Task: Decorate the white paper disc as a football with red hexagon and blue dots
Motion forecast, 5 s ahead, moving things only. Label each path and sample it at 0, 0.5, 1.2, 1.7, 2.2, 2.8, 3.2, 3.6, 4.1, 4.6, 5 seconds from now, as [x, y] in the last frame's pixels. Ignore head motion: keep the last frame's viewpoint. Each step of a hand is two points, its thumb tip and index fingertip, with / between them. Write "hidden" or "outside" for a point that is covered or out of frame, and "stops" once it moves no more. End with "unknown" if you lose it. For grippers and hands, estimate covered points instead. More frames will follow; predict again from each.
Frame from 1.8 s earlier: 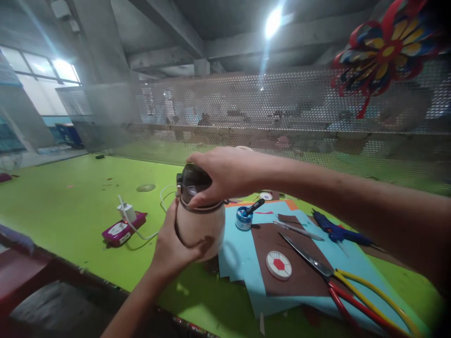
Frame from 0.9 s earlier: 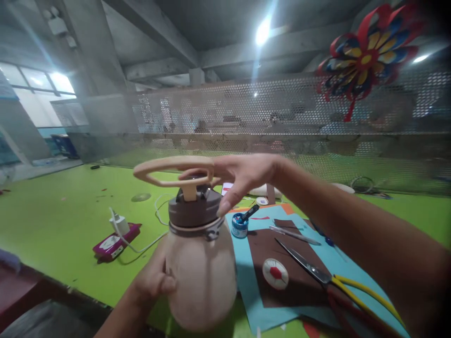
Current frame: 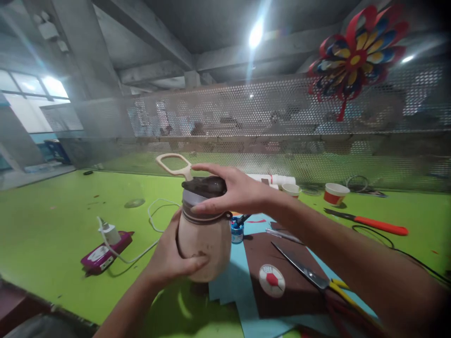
cream water bottle with dark lid: [204, 233] [194, 226] [195, 224] [191, 171] [197, 175] stops
small blue paint jar: [237, 232] [237, 232] [237, 232] [237, 232] [237, 232] [237, 232] [233, 226] [226, 243] outside outside outside
black marker used as paint stick: [243, 220] [243, 220] [243, 220] [243, 220] [243, 220] [243, 220] [247, 215] [246, 237] outside outside outside
left hand: [206, 250]/[192, 207] [198, 240]/[183, 205] [197, 238]/[182, 204] [192, 170]/[187, 166] [198, 174]/[194, 172] [221, 211]/[220, 199] [243, 236]/[239, 215] [231, 256]/[227, 230] outside outside outside
right hand: [193, 213]/[190, 168] [205, 206]/[199, 161] [178, 204]/[182, 164] [281, 199]/[275, 185] [329, 239]/[324, 235] [286, 227]/[282, 228] [243, 211]/[244, 208] [241, 241]/[239, 234] outside outside outside

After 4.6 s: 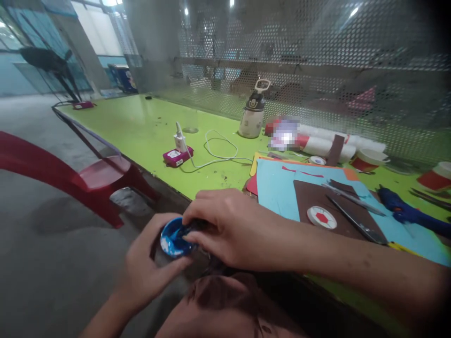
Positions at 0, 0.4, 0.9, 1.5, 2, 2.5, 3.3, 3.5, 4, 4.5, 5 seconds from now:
small blue paint jar: [175, 238] [204, 235] [242, 230] [250, 227] [253, 225] [251, 221] [254, 223] [257, 223] [250, 222] [257, 225] [263, 228]
black marker used as paint stick: [193, 226] [236, 225] [277, 221] [286, 213] [285, 209] [281, 209] [284, 201] [289, 211] [290, 207] [291, 203] [310, 208]
left hand: [193, 243]/[187, 218] [217, 244]/[211, 216] [253, 246]/[254, 219] [256, 242]/[262, 213] [258, 238]/[263, 216] [254, 232]/[259, 208] [257, 237]/[259, 217] [259, 237]/[263, 209] [254, 235]/[258, 216] [259, 238]/[259, 220] [264, 245]/[268, 222]
right hand: [194, 238]/[189, 233] [234, 234]/[226, 225] [267, 233]/[277, 241] [276, 226]/[283, 235] [273, 216]/[284, 228] [270, 218]/[281, 226] [268, 207]/[272, 218] [278, 218]/[287, 228] [269, 220]/[274, 228] [270, 208]/[270, 215] [280, 214]/[289, 225]

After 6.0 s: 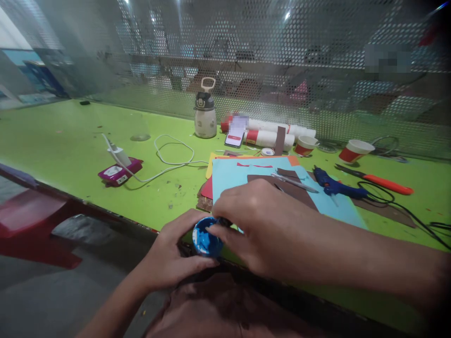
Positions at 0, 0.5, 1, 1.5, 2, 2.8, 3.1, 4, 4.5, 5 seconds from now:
small blue paint jar: [207, 237] [203, 236] [215, 180] [222, 132] [215, 137] [220, 134] [220, 134] [214, 138] [217, 134] [301, 167]
black marker used as paint stick: [223, 223] [229, 185] [234, 157] [231, 123] [222, 125] [227, 122] [227, 122] [222, 128] [223, 120] [317, 150]
left hand: [214, 260]/[215, 220] [212, 250]/[214, 215] [221, 195]/[222, 172] [227, 131]/[226, 130] [220, 137]/[217, 136] [267, 221]/[289, 186] [265, 215]/[287, 186] [265, 217]/[271, 198] [262, 218]/[274, 194] [261, 211]/[275, 193]
right hand: [217, 226]/[231, 237] [209, 223]/[226, 240] [226, 169]/[218, 163] [270, 144]/[266, 134] [324, 183]/[314, 185] [330, 231]/[318, 216] [324, 222]/[310, 210] [213, 139]/[216, 138] [214, 135]/[216, 134] [294, 175]/[298, 168]

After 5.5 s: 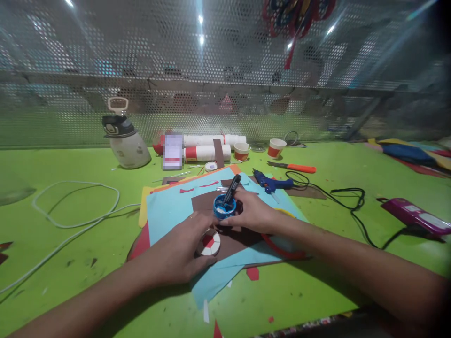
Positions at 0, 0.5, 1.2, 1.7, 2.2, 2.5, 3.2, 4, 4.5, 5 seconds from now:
small blue paint jar: [225, 210] [206, 199] stops
black marker used as paint stick: [232, 190] [209, 179] stops
scissors with red and yellow handles: [271, 236] [271, 236] [259, 218] [295, 178] [283, 199] [299, 168] [320, 164] [249, 185] [263, 187] [267, 183]
left hand: [213, 254]/[222, 232] [205, 254]/[205, 236] [216, 243]/[215, 229] [222, 239]/[223, 229] [220, 240]/[223, 230] [223, 241]/[224, 230] [224, 242]/[223, 234] stops
right hand: [220, 224]/[222, 206] [205, 210]/[206, 197] [286, 238]/[262, 217] [309, 196]/[296, 177] [300, 220]/[282, 200] [304, 177]/[304, 173] [320, 171]/[322, 167] [253, 202]/[247, 192] [268, 198]/[263, 188] [275, 175]/[272, 169]

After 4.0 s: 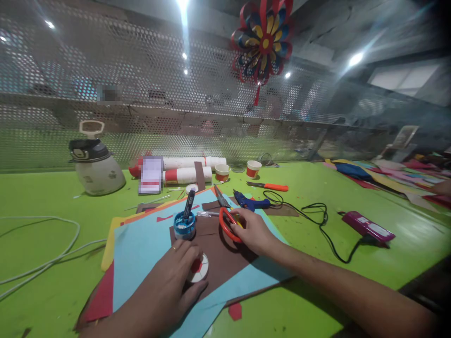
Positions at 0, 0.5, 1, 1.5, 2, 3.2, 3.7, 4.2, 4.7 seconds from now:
small blue paint jar: [185, 226] [185, 226] [185, 226] [185, 226] [185, 226] [185, 226] [186, 225] [198, 227] [199, 227]
black marker used as paint stick: [189, 205] [189, 205] [189, 205] [189, 205] [189, 205] [189, 205] [190, 207] [201, 205] [204, 204]
scissors with red and yellow handles: [227, 213] [240, 213] [243, 209] stops
dark blue glue gun: [249, 203] [249, 203] [249, 200] [281, 187] [273, 188] stops
left hand: [202, 277]/[204, 267] [203, 280]/[204, 267] [202, 280]/[204, 269] [203, 278]/[206, 264] [204, 278]/[204, 267] [212, 292]/[206, 261] [196, 239]/[189, 215] [203, 239]/[202, 216] [204, 238]/[204, 219]
right hand: [234, 227]/[228, 216] [248, 221]/[244, 211] [253, 197]/[251, 191] [287, 192]/[287, 188] [268, 199]/[270, 197] [222, 200]/[222, 197] [185, 206]/[189, 207] [198, 208]/[209, 212] [198, 206]/[209, 211]

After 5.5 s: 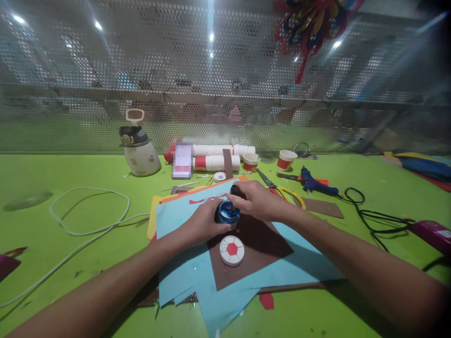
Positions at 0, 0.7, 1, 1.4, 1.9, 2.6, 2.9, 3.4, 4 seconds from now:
black marker used as paint stick: [233, 195] [245, 187] [247, 189] [240, 186] [246, 198] [242, 199] [246, 198] [235, 194] [253, 202]
left hand: [233, 226]/[232, 209] [233, 224]/[229, 201] [232, 225]/[229, 196] [232, 225]/[228, 197] [233, 225]/[229, 206] stops
right hand: [227, 196]/[238, 201] [241, 177]/[251, 187] [246, 177]/[257, 191] [238, 176]/[247, 189] [245, 197]/[245, 202] [236, 191]/[249, 202] [242, 188]/[258, 201] [227, 185]/[238, 193] [249, 201]/[253, 201]

